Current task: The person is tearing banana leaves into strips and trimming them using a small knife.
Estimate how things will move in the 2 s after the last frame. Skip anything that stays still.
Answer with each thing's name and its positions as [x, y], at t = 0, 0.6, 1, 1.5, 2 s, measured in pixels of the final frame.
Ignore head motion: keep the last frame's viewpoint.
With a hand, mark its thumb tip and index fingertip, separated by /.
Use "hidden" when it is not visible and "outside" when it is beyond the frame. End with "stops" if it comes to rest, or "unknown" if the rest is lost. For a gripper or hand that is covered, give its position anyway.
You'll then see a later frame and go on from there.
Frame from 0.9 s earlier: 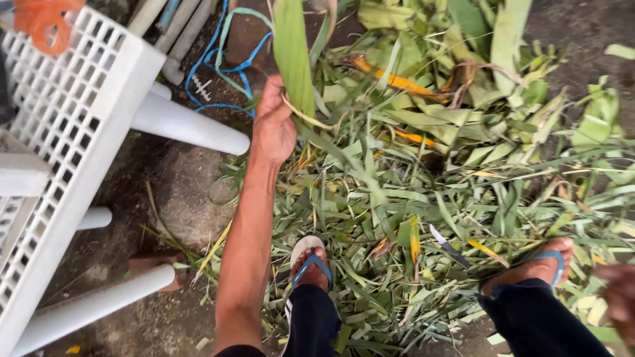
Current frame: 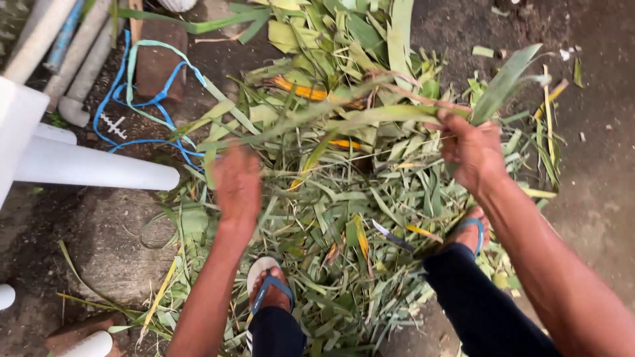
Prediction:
broad yellow-green leaf with brown streaks: [382, 115] [264, 131] [259, 121] [328, 115] [303, 114]
short grey-green leaf piece: [502, 84] [358, 127] [357, 138] [350, 172] [364, 143]
long thin green leaf strip: [298, 119] [458, 134] stops
left hand: [224, 182]/[225, 174] [297, 151]/[302, 175] [314, 155]/[316, 182] [332, 172]/[331, 188] [330, 173]/[328, 164]
right hand: [439, 117]/[437, 112] [331, 171]/[337, 153] [340, 193]/[349, 152] [330, 197]/[349, 166] [341, 180]/[339, 183]

